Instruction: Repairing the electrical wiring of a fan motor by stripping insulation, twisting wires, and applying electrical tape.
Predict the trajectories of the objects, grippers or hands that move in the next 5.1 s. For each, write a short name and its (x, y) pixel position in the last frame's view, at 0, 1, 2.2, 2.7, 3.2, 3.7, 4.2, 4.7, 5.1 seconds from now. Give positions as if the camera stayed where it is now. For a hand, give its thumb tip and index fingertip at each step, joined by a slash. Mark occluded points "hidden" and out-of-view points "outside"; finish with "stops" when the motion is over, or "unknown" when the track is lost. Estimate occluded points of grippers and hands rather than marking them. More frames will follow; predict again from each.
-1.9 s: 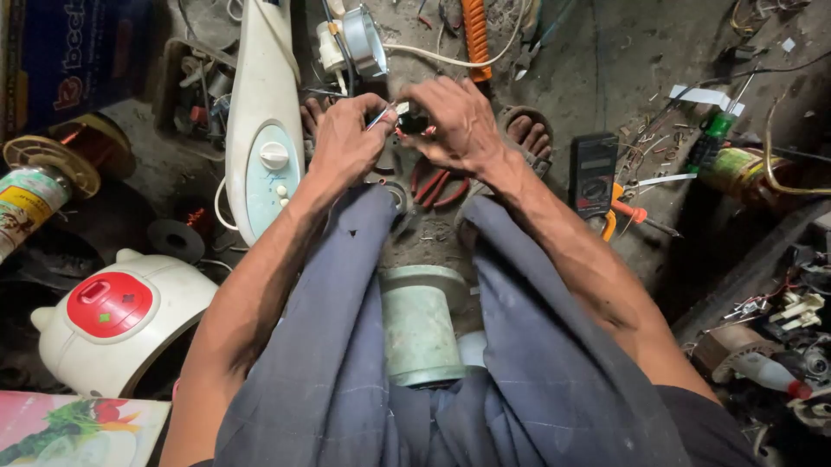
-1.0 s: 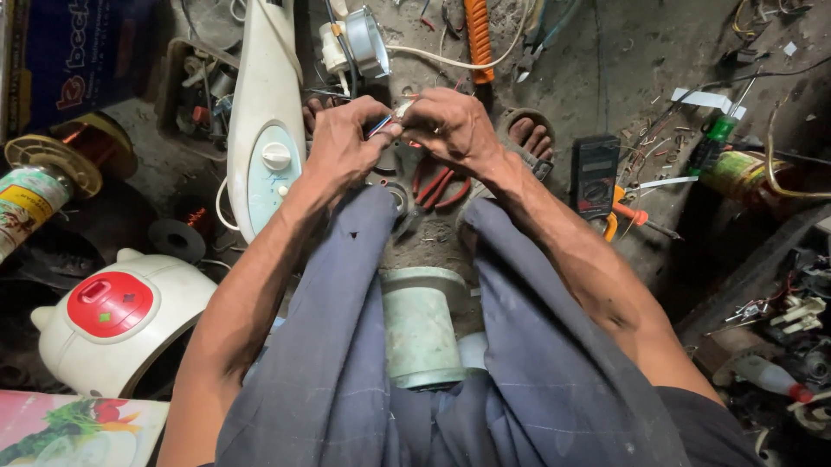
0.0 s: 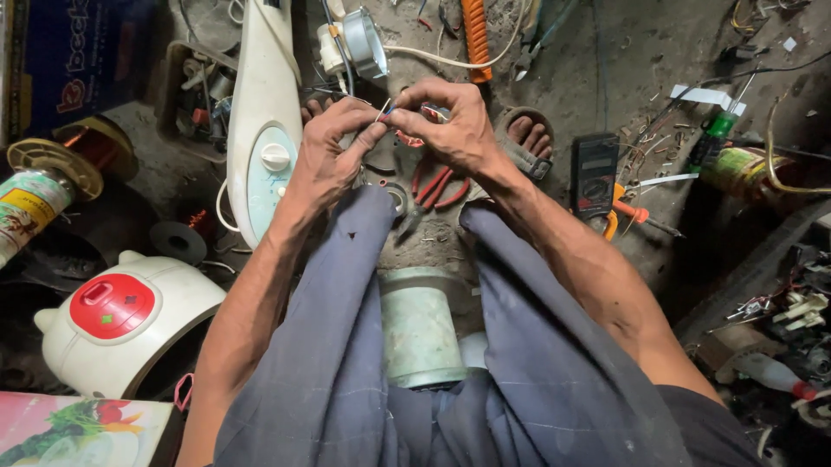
left hand: (385, 127)/(393, 117) (378, 111)/(381, 111) (406, 120)/(410, 119) (422, 119)/(426, 116) (437, 110)/(431, 97) (432, 125)/(434, 118) (435, 121)/(433, 125) (431, 127)/(439, 122) (428, 124)/(438, 116)
right hand: (391, 116)/(396, 111) (405, 126)/(394, 116) (449, 111)/(449, 106) (468, 127)/(465, 127) (453, 128)/(449, 119) (449, 119)/(444, 116) (443, 122)/(443, 120) (441, 122)/(443, 125) (443, 125)/(442, 118)

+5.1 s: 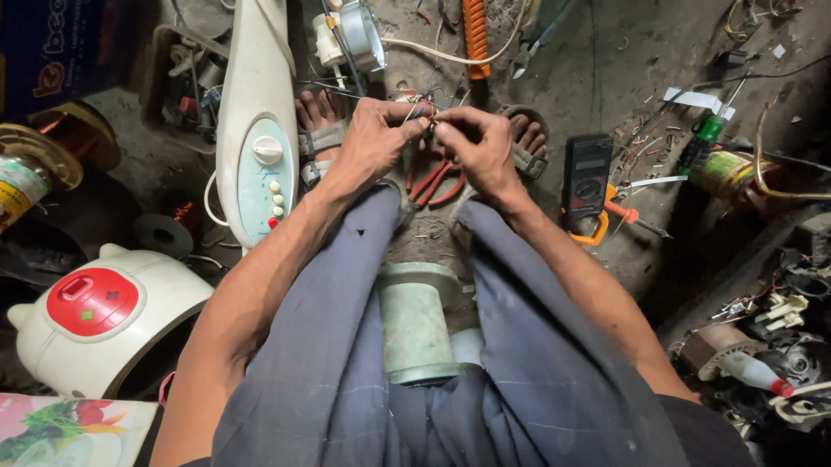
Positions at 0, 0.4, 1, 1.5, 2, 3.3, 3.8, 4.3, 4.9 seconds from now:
copper-wound motor stator with lead wires: (415, 113) (415, 113) (416, 115) (418, 114) (416, 117) (420, 109) (430, 113) (432, 110) (422, 112)
left hand: (426, 121)/(435, 113) (423, 124)/(434, 114) (420, 116)/(434, 98) (425, 124)/(430, 112) (421, 110)/(420, 96) (429, 93)/(429, 93) (438, 97)/(424, 102) (433, 98)/(430, 104) (442, 110)/(440, 90)
right hand: (440, 123)/(439, 116) (438, 122)/(435, 118) (430, 121)/(432, 122) (440, 118)/(438, 126) (463, 83)/(465, 78) (465, 75)/(463, 79) (455, 114)/(450, 114) (453, 106)/(452, 101) (448, 103)/(447, 103)

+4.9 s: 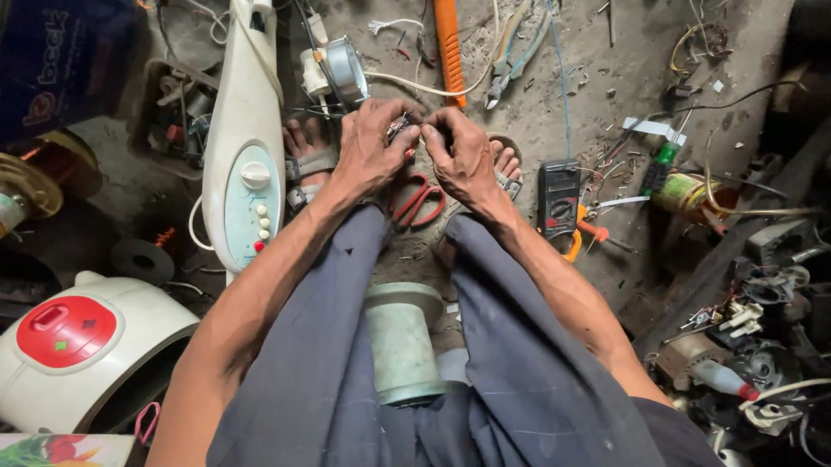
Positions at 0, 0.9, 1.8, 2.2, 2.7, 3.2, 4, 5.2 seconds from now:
left hand: (422, 132)/(420, 114) (413, 136)/(413, 132) (417, 136)/(414, 130) (415, 139)/(412, 134) (417, 134)/(414, 131) (417, 135)/(413, 131) (410, 134)/(407, 132) (381, 144)/(386, 142)
right hand: (428, 126)/(427, 126) (430, 137)/(429, 119) (420, 147)/(426, 139) (429, 136)/(428, 135) (415, 153)/(426, 128) (428, 138)/(429, 145) (419, 145)/(423, 128) (411, 137)/(404, 136)

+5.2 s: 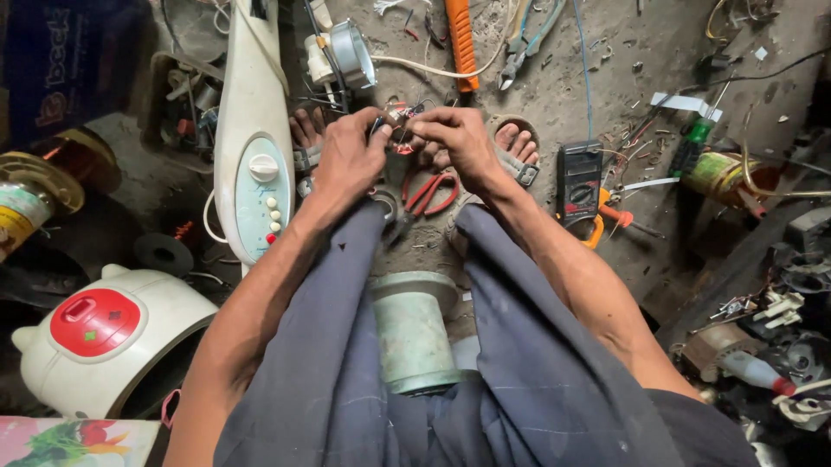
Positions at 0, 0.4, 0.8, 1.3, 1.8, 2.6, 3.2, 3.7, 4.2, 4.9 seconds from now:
red-handled scissors: (419, 201) (419, 201) (419, 201) (419, 201) (408, 198) (546, 205) (527, 145) (526, 161) (504, 178) (496, 209)
roll of black electrical tape: (386, 205) (386, 205) (386, 205) (386, 205) (386, 205) (422, 216) (460, 163) (454, 185) (469, 184) (441, 194)
left hand: (387, 132)/(393, 130) (398, 126)/(401, 126) (402, 112)/(405, 127) (400, 124)/(399, 132) (409, 137)/(379, 86) (411, 203)/(416, 193) (448, 159)/(449, 142) (438, 155)/(452, 151) (462, 163)/(461, 163) (424, 131)/(430, 132)
right hand: (417, 125)/(411, 123) (416, 122)/(411, 112) (413, 115)/(412, 115) (425, 116)/(415, 111) (428, 192)/(421, 187) (527, 224)/(529, 198) (469, 180)/(490, 155) (473, 201)/(502, 181) (458, 205)/(484, 184) (477, 231)/(484, 212)

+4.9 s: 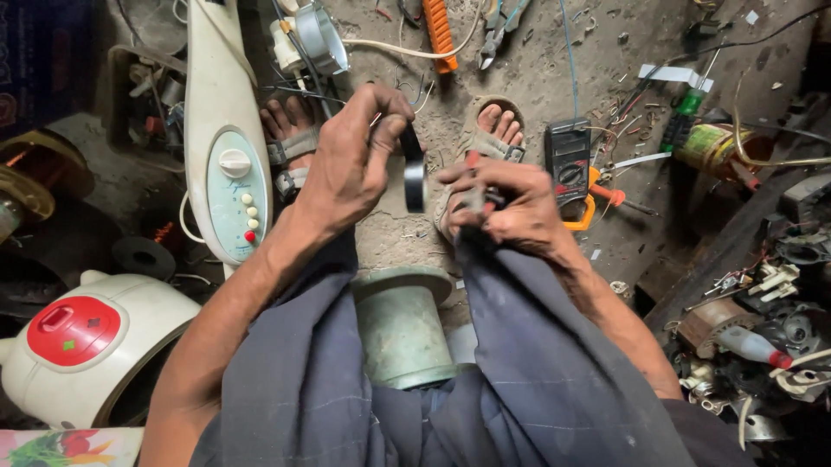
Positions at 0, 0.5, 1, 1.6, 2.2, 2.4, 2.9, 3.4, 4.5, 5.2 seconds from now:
red-handled scissors: (474, 197) (463, 193) (447, 194) (415, 182) (411, 190) stops
roll of black electrical tape: (414, 185) (401, 205) (395, 209) hidden hidden hidden (367, 163) stops
short strip of black tape: hidden hidden (400, 168) (391, 163) (398, 147) (421, 131) (388, 114) (388, 115) (377, 112) (374, 112)
left hand: (392, 120)/(399, 120) (415, 166)/(409, 162) (412, 169)/(406, 168) (382, 152)/(385, 155) (397, 154)/(393, 138) (398, 136)/(376, 91) (365, 100)/(367, 105) (373, 114)/(377, 103) (365, 109)/(367, 104) (373, 113)/(374, 102)
right hand: (456, 220)/(464, 200) (470, 220)/(489, 177) (455, 219)/(472, 185) (414, 204)/(411, 186) (404, 154)/(404, 140) (422, 138)/(426, 132) (397, 123)/(394, 110) (397, 118)/(394, 105) (381, 122)/(386, 127) (377, 119)/(383, 124)

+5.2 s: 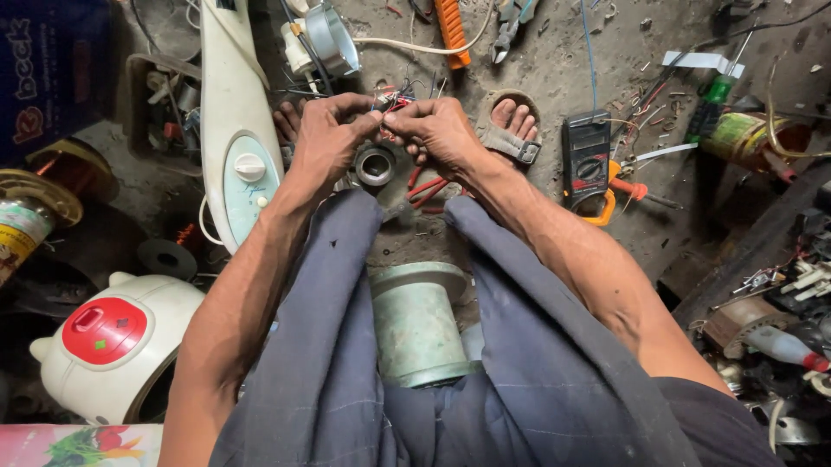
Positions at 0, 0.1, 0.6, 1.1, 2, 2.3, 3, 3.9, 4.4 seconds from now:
left hand: (381, 115)/(382, 103) (381, 114)/(381, 103) (376, 114)/(384, 109) (377, 107)/(382, 119) (384, 116)/(386, 118) (382, 109)/(377, 127) (387, 108)/(383, 94) (388, 81)/(389, 112) (390, 85)/(384, 114)
right hand: (385, 120)/(391, 125) (386, 120)/(392, 125) (386, 120)/(394, 124) (397, 105)/(388, 99) (391, 112)/(396, 108) (391, 111)/(407, 103) (404, 106)/(397, 103) (390, 117)/(400, 113) (412, 112)/(415, 87)

